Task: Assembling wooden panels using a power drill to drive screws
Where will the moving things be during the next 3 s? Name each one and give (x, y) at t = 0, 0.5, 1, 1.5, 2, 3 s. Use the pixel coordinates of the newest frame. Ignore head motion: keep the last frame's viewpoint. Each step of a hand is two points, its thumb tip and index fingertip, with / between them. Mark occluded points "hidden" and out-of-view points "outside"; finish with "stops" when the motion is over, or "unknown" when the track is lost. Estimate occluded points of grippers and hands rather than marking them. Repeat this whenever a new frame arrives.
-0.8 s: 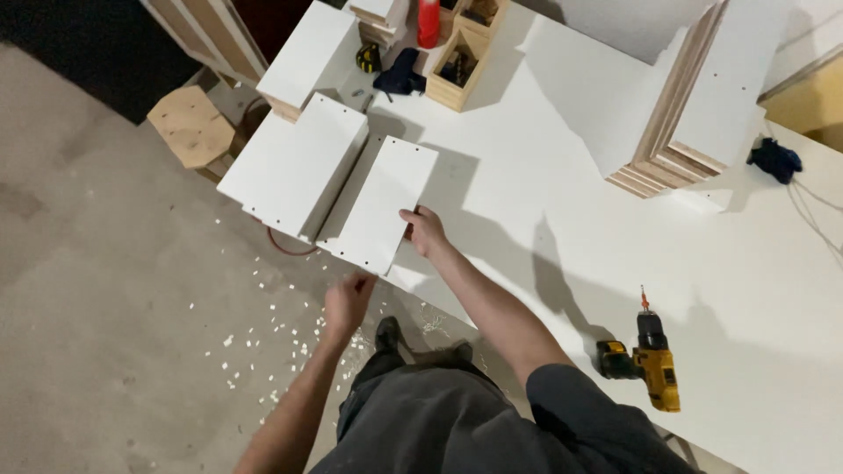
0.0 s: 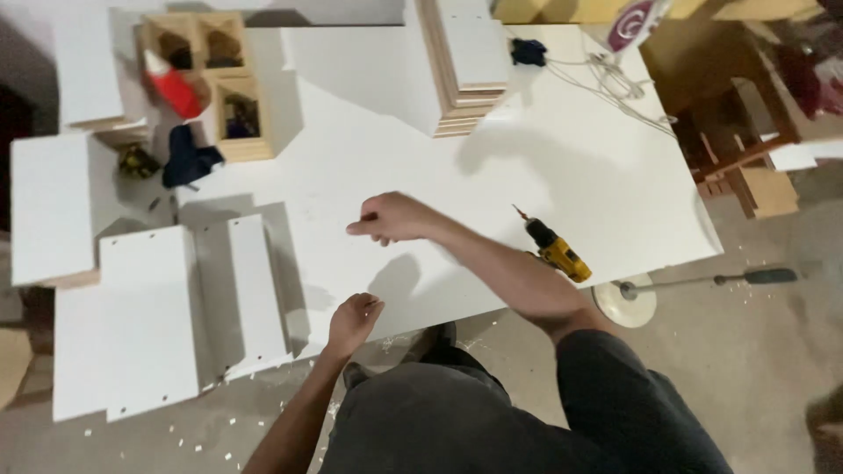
white drilled panel: (507, 65) (507, 65) (510, 69) (589, 71) (549, 263) (531, 358)
left hand: (383, 302)/(376, 301) (453, 270)/(419, 249) (445, 273)/(418, 255) (447, 266)/(416, 254) (507, 269)/(491, 253) (512, 306)/(544, 285)
right hand: (351, 227)/(368, 231) (518, 108)/(512, 125) (508, 115)/(501, 122) (586, 141)/(581, 142) (566, 315)/(561, 296) (626, 418)/(597, 352)

